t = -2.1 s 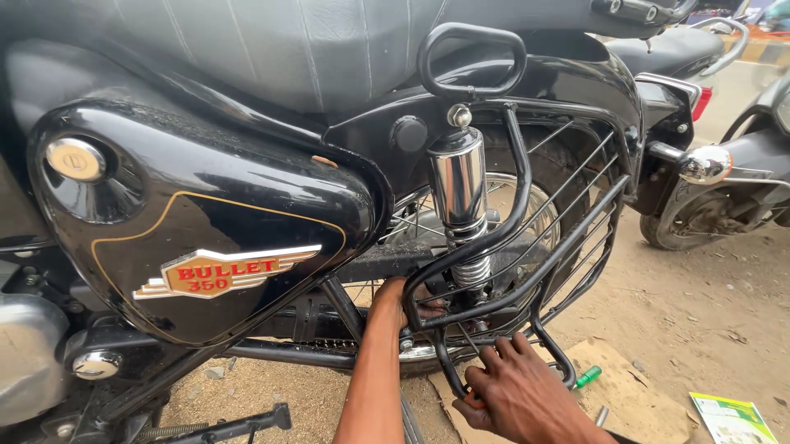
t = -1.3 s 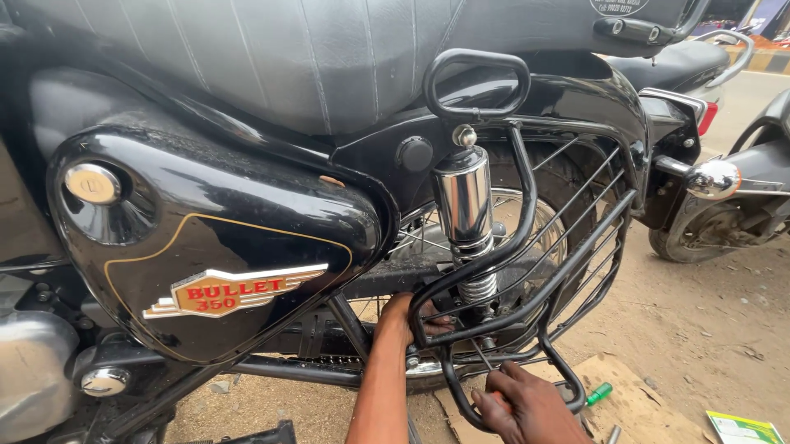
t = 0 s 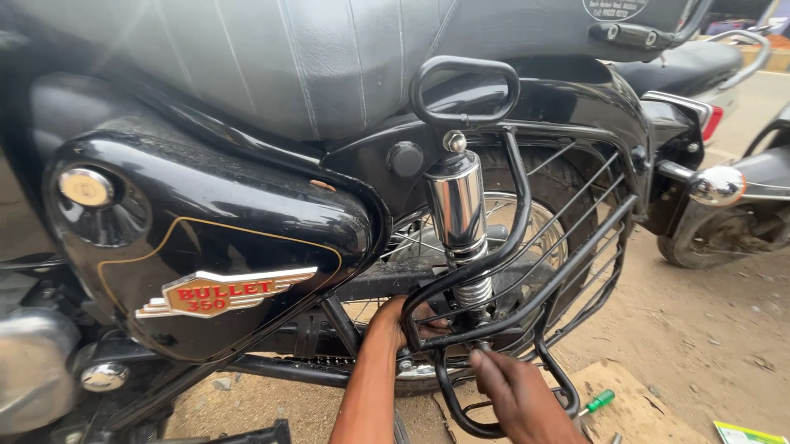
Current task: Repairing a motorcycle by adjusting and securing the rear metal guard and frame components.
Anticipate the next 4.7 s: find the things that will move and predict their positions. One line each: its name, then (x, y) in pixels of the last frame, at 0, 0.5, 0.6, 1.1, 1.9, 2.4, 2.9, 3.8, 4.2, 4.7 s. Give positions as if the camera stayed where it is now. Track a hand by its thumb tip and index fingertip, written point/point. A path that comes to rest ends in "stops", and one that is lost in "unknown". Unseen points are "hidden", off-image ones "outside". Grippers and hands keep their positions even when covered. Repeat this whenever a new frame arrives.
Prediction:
orange-handled screwdriver: (489, 370) (510, 373) (515, 375) (488, 369) (481, 374) (491, 376) (494, 370) (499, 368) (530, 429) (520, 423)
right hand: (465, 370)/(475, 386) (487, 399)/(517, 393) (489, 397)/(519, 391) (463, 392)/(493, 392) (450, 392)/(480, 395) (457, 397)/(490, 401) (463, 391)/(494, 399) (468, 397)/(491, 392) outside outside/(506, 423)

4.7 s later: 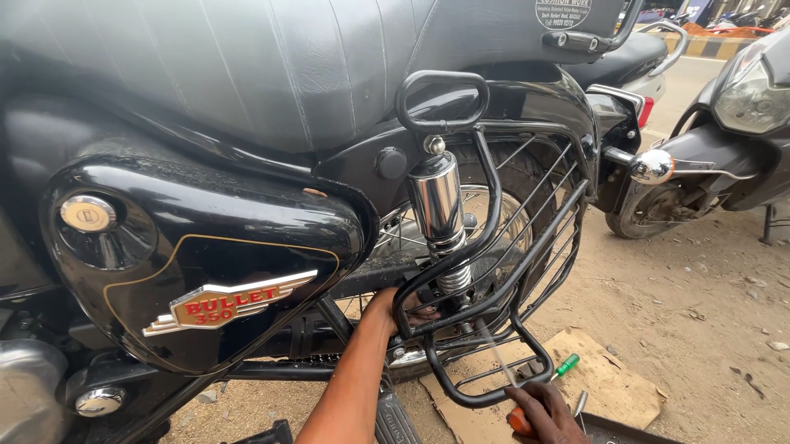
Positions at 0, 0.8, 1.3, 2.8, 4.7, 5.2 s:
orange-handled screwdriver: (512, 386) (500, 381) (511, 386) (472, 362) (526, 403) hidden
left hand: (424, 298)/(429, 298) (432, 300)/(430, 298) (428, 303)/(428, 300) (428, 302)/(431, 298) (424, 304)/(429, 308) (443, 308)/(442, 307)
right hand: (517, 427)/(500, 389) (503, 403)/(503, 381) (512, 414)/(517, 392) (467, 393)/(465, 372) (538, 427)/(540, 413) unknown

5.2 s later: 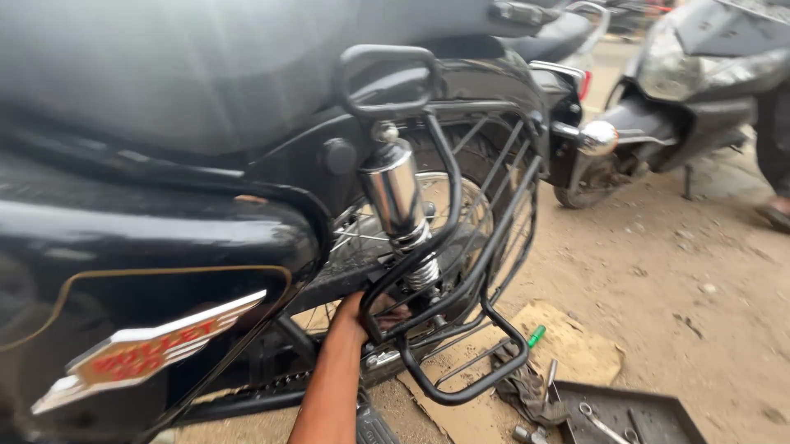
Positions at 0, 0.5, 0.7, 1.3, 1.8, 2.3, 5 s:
left hand: (400, 308)/(399, 307) (374, 295)/(380, 297) (358, 291)/(370, 290) (351, 288)/(365, 291) (352, 287)/(370, 291) (354, 286)/(371, 291) (333, 293)/(343, 293)

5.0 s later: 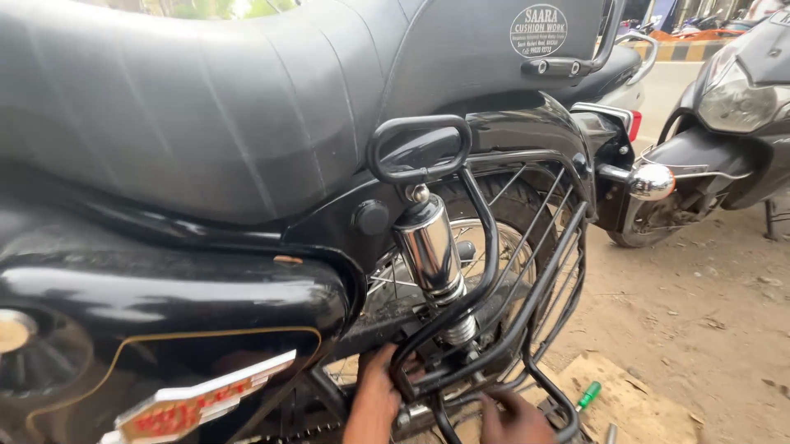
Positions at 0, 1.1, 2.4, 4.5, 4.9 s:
left hand: (389, 341)/(400, 341) (418, 344)/(413, 338) (422, 346)/(417, 340) (444, 338)/(444, 336) (433, 327)/(437, 325)
right hand: (484, 398)/(489, 391) (438, 364)/(437, 363) (442, 366)/(441, 354) unknown

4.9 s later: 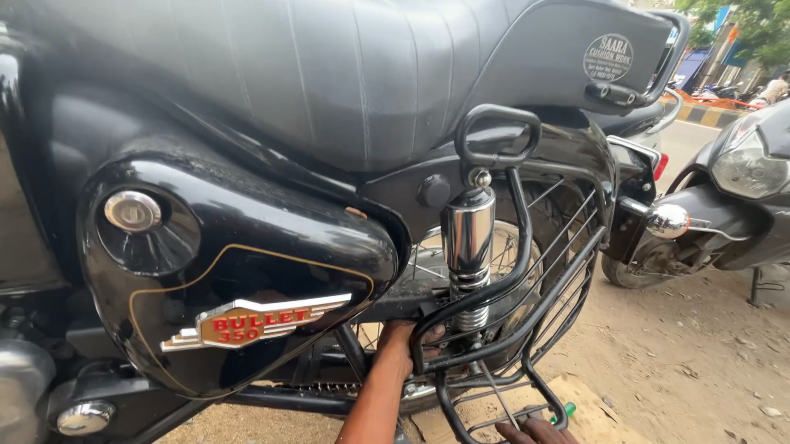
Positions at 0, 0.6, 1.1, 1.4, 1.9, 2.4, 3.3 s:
orange-handled screwdriver: (511, 419) (476, 409) (477, 410) (486, 402) (483, 404) (488, 400) (512, 409)
right hand: (507, 437)/(501, 418) (446, 438)/(466, 375) outside/(472, 384) outside/(497, 429) (457, 417)/(481, 429) (460, 422)/(491, 426) (505, 391)/(510, 433)

